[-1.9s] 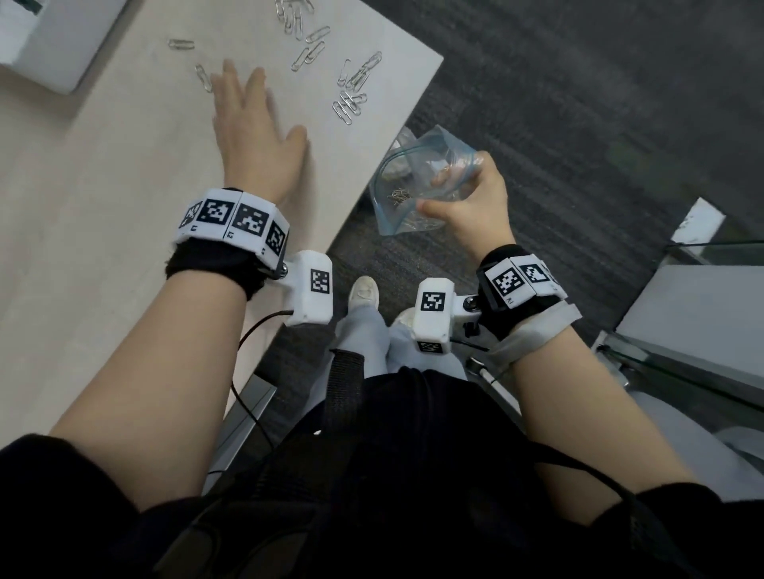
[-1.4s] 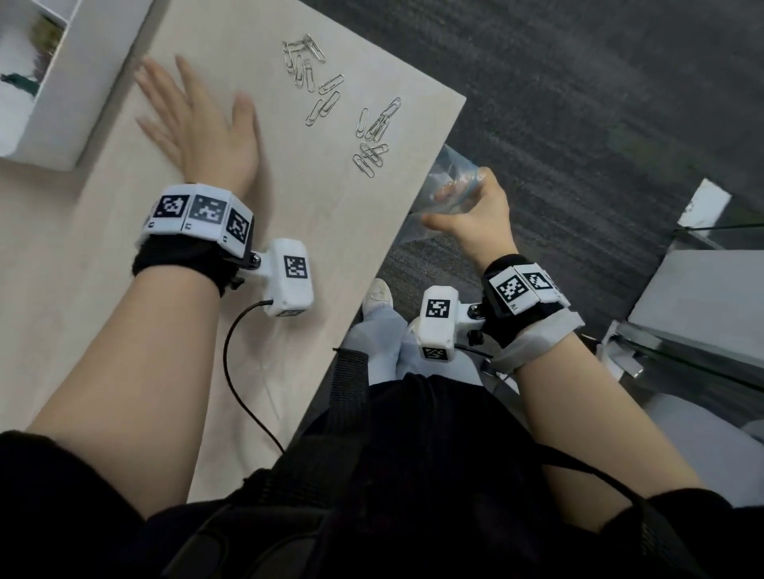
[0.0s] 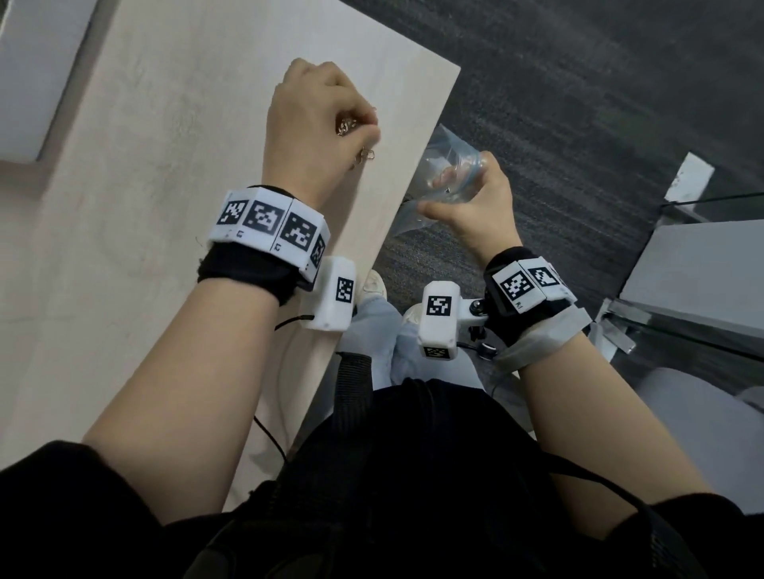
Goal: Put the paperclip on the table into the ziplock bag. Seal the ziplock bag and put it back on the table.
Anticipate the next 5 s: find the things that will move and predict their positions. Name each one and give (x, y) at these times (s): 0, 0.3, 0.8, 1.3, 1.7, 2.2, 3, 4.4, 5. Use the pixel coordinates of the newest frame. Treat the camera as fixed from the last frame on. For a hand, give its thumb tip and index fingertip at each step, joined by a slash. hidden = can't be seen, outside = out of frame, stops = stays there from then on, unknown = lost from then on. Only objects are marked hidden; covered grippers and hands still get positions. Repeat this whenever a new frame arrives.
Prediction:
ziplock bag with blue seal: (438, 179) (434, 187) (427, 201) (427, 208) (427, 210) (432, 212) (430, 221) (470, 270) (93, 376)
bunch of silver paperclips: (352, 131) (325, 146) (346, 160) (391, 188) (386, 190) (406, 202) (396, 239) (435, 319) (143, 377)
single silver paperclip: hidden hidden hidden (289, 141) (289, 141) (289, 141) (404, 226) hidden hidden
left hand: (384, 123)/(376, 119) (355, 153)/(335, 96) (369, 195)/(356, 145) (404, 203)/(410, 182) (382, 238)/(385, 155) (424, 218)/(431, 193) (403, 217)/(395, 204) (342, 287)/(344, 284) outside
right hand: (412, 206)/(449, 174) (410, 217)/(442, 188) (402, 230)/(435, 197) (402, 236)/(436, 201) (404, 235)/(438, 199) (408, 240)/(441, 200) (411, 248)/(444, 211) (662, 166)/(539, 177) (184, 269)/(127, 226)

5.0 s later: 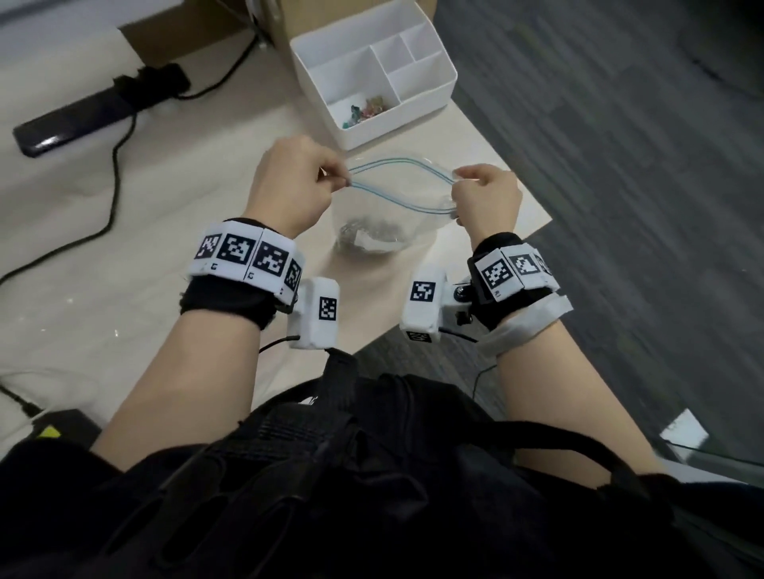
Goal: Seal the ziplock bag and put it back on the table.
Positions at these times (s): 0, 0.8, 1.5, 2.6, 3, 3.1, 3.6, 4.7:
ziplock bag with blue seal: (394, 205) (356, 192) (324, 189) (335, 193) (323, 211) (321, 211) (317, 216) (321, 209)
bunch of silver paperclips: (370, 234) (336, 227) (331, 219) (327, 220) (322, 225) stops
left hand: (341, 179)/(351, 178) (304, 167)/(315, 163) (244, 169)/(243, 175) (278, 175)/(272, 177) (289, 182)/(283, 179) (292, 183)/(282, 180) (292, 187)/(283, 188) (298, 176)/(292, 178)
right hand: (458, 188)/(445, 170) (408, 155)/(403, 155) (380, 150)/(379, 136) (363, 172)/(358, 124) (301, 184)/(296, 180) (300, 182)/(294, 181) (298, 187)/(297, 188) (322, 182)/(320, 174)

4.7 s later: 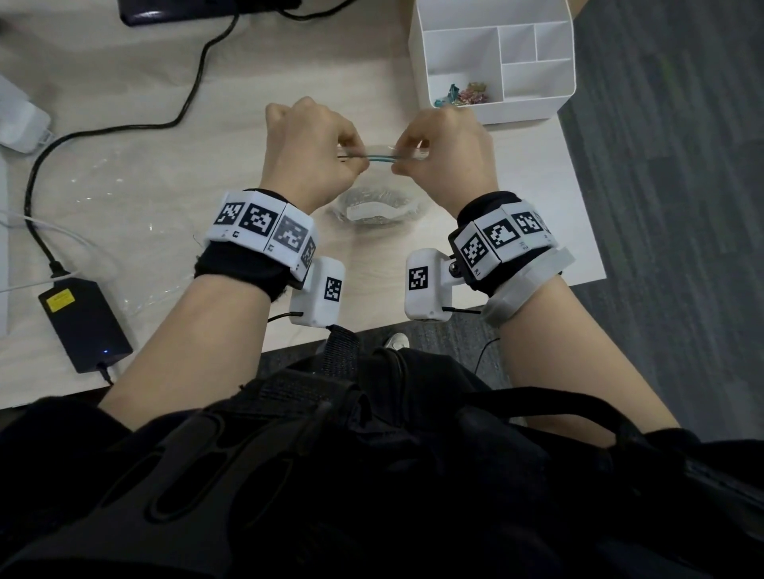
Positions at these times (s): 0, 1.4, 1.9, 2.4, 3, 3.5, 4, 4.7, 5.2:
ziplock bag with blue seal: (380, 186) (390, 192) (392, 189) (395, 189) (394, 192) (386, 189) (380, 187) (375, 194) (386, 197)
bunch of silver paperclips: (374, 204) (387, 203) (387, 205) (393, 207) (391, 206) (383, 206) (375, 205) (370, 206) (359, 210)
left hand: (371, 146)/(363, 144) (409, 147)/(397, 141) (423, 148)/(412, 138) (418, 141)/(416, 139) (439, 154)/(427, 134) (409, 149)/(395, 141) (378, 149)/(353, 144) (372, 161)/(350, 159) (246, 159)/(235, 143)
right hand: (392, 160)/(393, 150) (406, 160)/(409, 156) (428, 154)/(434, 148) (446, 157)/(450, 152) (435, 156)/(437, 151) (415, 157)/(419, 144) (422, 148)/(416, 146) (364, 159)/(367, 155) (257, 149)/(257, 139)

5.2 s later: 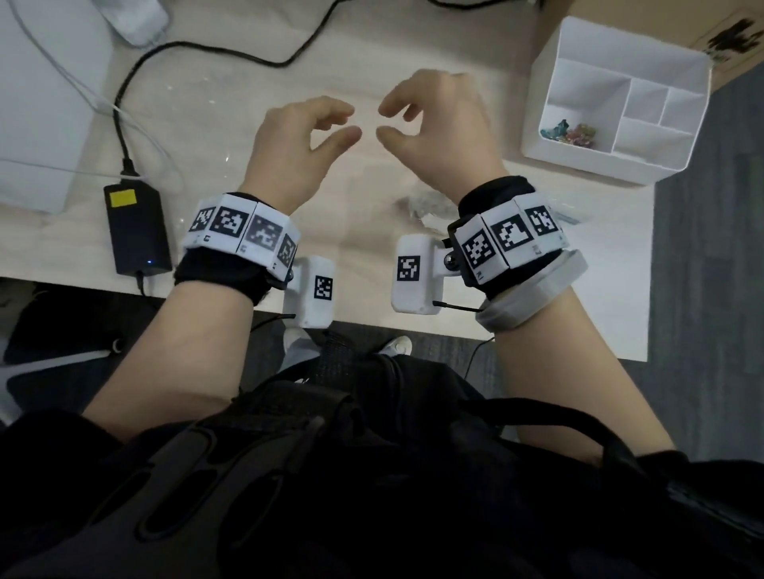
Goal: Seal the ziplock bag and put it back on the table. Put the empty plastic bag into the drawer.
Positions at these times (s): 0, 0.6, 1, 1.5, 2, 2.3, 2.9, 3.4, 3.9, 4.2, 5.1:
empty clear plastic bag: (209, 137) (209, 137) (219, 156) (150, 131) (40, 205) (65, 240) (62, 243) (32, 272) (48, 360) (67, 372) (83, 365)
white desk drawer: hidden hidden hidden (48, 293) (48, 293) (48, 293) (48, 293) (5, 344) outside (3, 391) (3, 391)
left hand: (365, 128)/(356, 108) (177, 198)/(194, 178) (191, 205)/(190, 191) (135, 259)/(128, 249) (31, 315)/(34, 304) (25, 285)/(40, 278) (43, 280)/(37, 279) (17, 383)/(17, 376) (4, 449)/(0, 443) (3, 465)/outside (2, 474)/outside
right hand: (382, 122)/(383, 111) (240, 184)/(274, 165) (251, 190)/(243, 178) (181, 191)/(163, 189) (62, 250)/(55, 246) (87, 237)/(76, 236) (85, 236)/(72, 236) (57, 261)/(41, 263) (75, 349)/(73, 350) (111, 373)/(123, 361) (107, 315)/(119, 297)

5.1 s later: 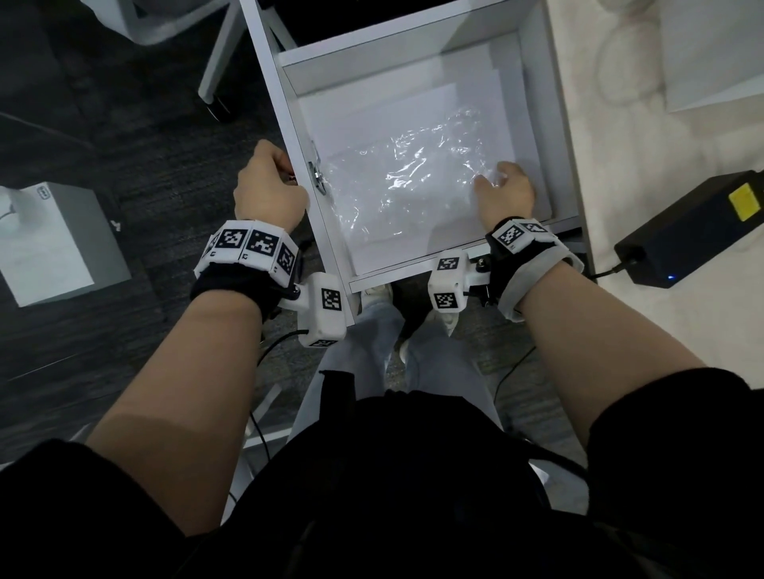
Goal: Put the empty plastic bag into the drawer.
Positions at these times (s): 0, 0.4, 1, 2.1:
empty clear plastic bag: (408, 175) (413, 199) (413, 200) hidden
white desk drawer: (406, 155) (406, 155) (406, 155) (553, 137)
left hand: (293, 188)/(290, 168) (290, 187)/(289, 167) (287, 188)/(293, 175) (565, 123)/(556, 153)
right hand: (481, 179)/(496, 172) (503, 209)/(487, 199) (508, 196)/(510, 168) (682, 199)/(660, 196)

